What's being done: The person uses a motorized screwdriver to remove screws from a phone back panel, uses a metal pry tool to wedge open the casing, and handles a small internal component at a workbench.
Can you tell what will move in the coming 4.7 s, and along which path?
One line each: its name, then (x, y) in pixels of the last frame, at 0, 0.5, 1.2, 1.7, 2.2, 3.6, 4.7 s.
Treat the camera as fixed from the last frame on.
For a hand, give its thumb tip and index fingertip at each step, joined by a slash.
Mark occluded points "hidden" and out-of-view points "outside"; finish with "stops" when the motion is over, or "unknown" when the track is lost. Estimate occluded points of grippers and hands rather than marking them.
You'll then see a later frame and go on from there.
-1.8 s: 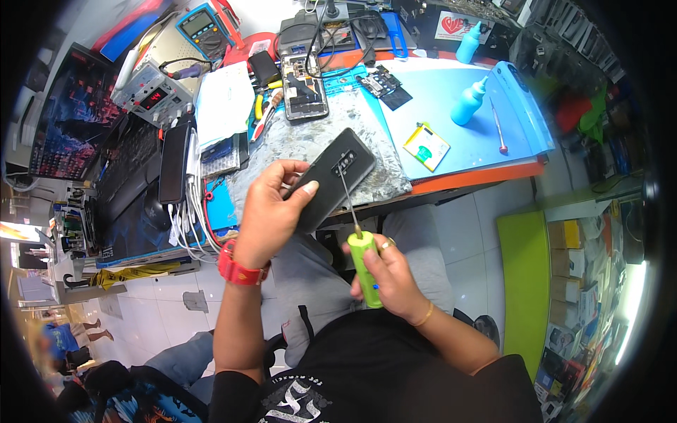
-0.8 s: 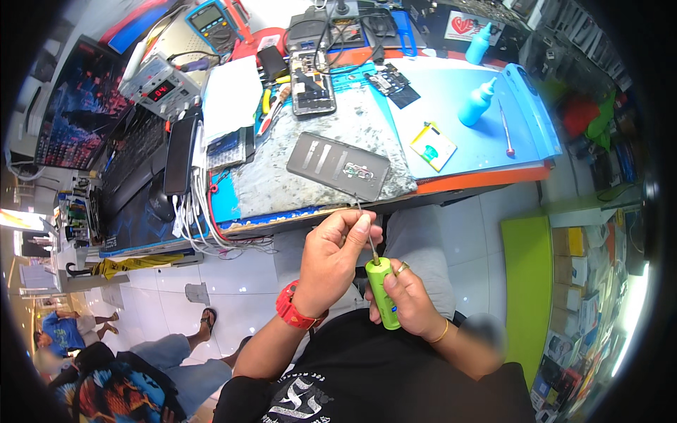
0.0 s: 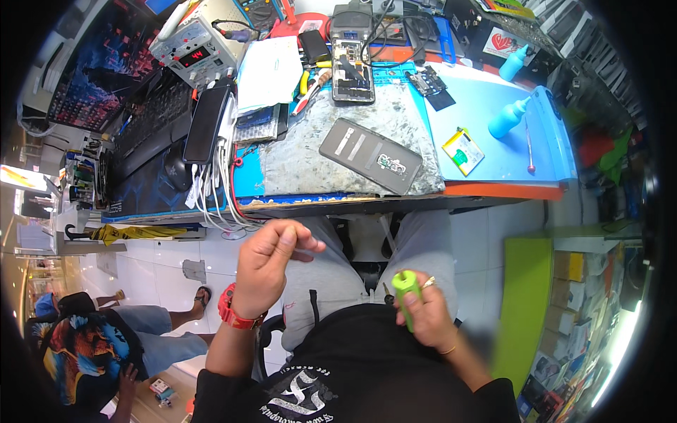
green motorized tool with thin metal shaft: (409, 298) (418, 296) (428, 281) (405, 278) (403, 276) (399, 281) (400, 283)
left hand: (282, 226)/(296, 233) (255, 261)/(250, 262) (407, 197)/(408, 171) (399, 182)/(398, 172) (399, 184)/(397, 173) (387, 192)/(380, 188) (389, 189)/(380, 187)
right hand: (401, 294)/(394, 276) (419, 285)/(410, 272) (444, 247)/(411, 253) (420, 242)/(387, 251) (420, 241)/(385, 248) (408, 250)/(387, 263) (414, 250)/(381, 257)

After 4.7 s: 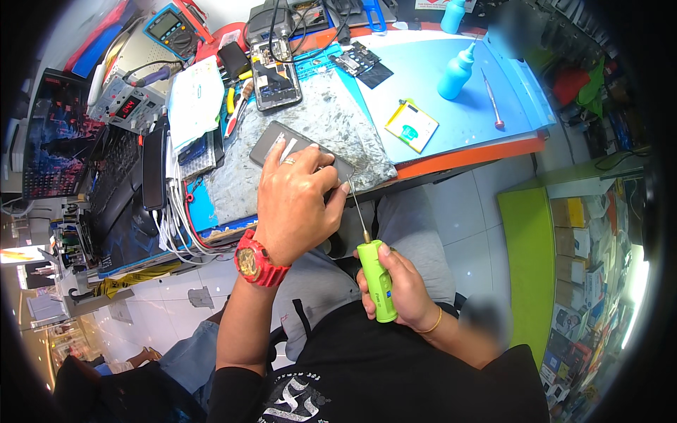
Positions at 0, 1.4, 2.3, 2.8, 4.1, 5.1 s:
green motorized tool with thin metal shaft: (378, 281) (381, 278) (383, 278) (387, 275) (398, 275) (412, 262)
right hand: (384, 244)/(353, 257) (387, 241)/(357, 256) (390, 240)/(359, 255) (394, 238)/(363, 252) (394, 243)/(382, 260) (403, 229)/(397, 252)

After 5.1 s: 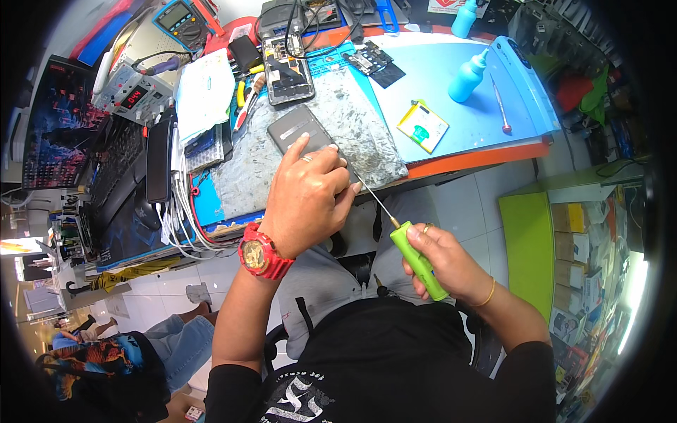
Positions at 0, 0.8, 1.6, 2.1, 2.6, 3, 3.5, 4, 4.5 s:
green motorized tool with thin metal shaft: (419, 261) (418, 266) (409, 274) (398, 275) (393, 280) (398, 280) (411, 271) (407, 267) (405, 264)
left hand: (353, 186)/(341, 187) (354, 186)/(341, 186) (339, 198)/(328, 189) (333, 196)/(327, 192) (333, 196)/(324, 193) (335, 195)/(324, 194) stops
right hand: (411, 228)/(404, 251) (411, 233)/(404, 254) (401, 251)/(391, 258) (389, 248)/(380, 260) (387, 249)/(378, 268) (391, 247)/(384, 268) (399, 235)/(394, 263) (397, 230)/(392, 259) (395, 226)/(388, 255)

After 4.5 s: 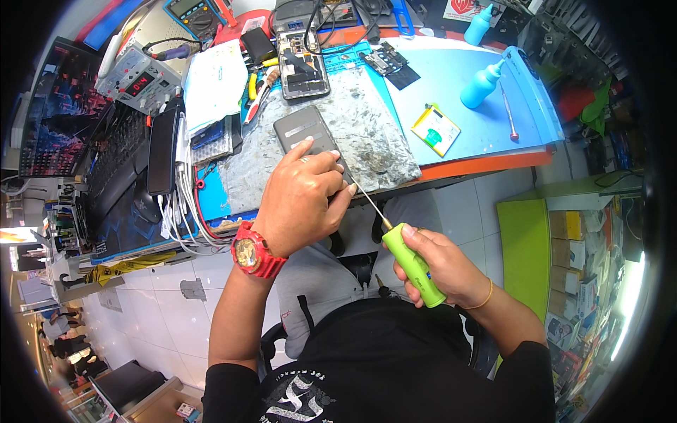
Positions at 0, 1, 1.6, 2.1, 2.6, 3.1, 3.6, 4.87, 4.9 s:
green motorized tool with thin metal shaft: (414, 264) (415, 270) (415, 275) (431, 258) (420, 264) (421, 263) (418, 260) (408, 261) (408, 261)
right hand: (405, 227)/(396, 255) (407, 233)/(398, 258) (407, 240)/(396, 264) (422, 221)/(408, 247) (407, 233)/(402, 256) (407, 226)/(403, 254) (405, 221)/(400, 250) (399, 222)/(392, 252) (398, 222)/(390, 251)

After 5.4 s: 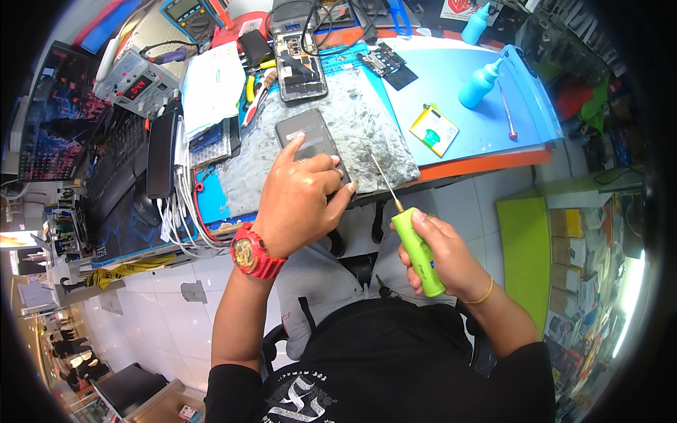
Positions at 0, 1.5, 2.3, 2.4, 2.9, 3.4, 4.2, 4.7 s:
dark gray phone back cover: (313, 157) (314, 170) stops
right hand: (414, 211)/(392, 234) (400, 222)/(396, 245) (397, 219)/(393, 242) (397, 220)/(394, 242) (397, 220)/(393, 241) (403, 224)/(400, 246) (396, 219)/(394, 241) (394, 218)/(394, 241)

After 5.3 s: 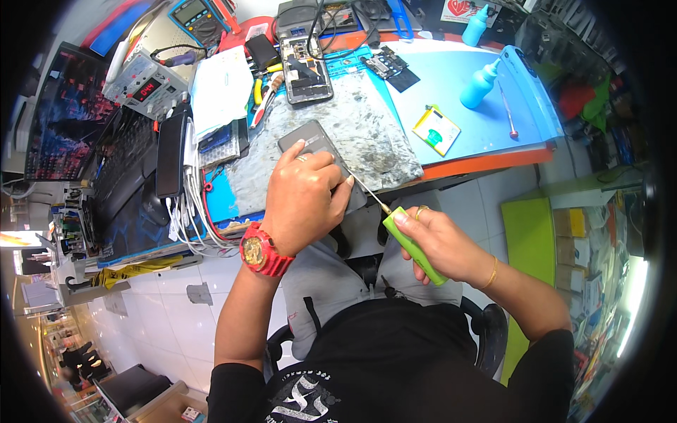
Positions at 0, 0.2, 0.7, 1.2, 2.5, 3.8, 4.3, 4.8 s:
green motorized tool with thin metal shaft: (415, 245) (414, 247) (413, 243) (409, 239) (416, 225) (417, 235) (409, 230) (405, 229)
right hand: (398, 217)/(397, 235) (398, 216)/(396, 235) (396, 212)/(395, 231) (394, 206)/(394, 229) (400, 192)/(398, 214) (396, 204)/(397, 226) (390, 197)/(396, 222) (387, 195)/(392, 218)

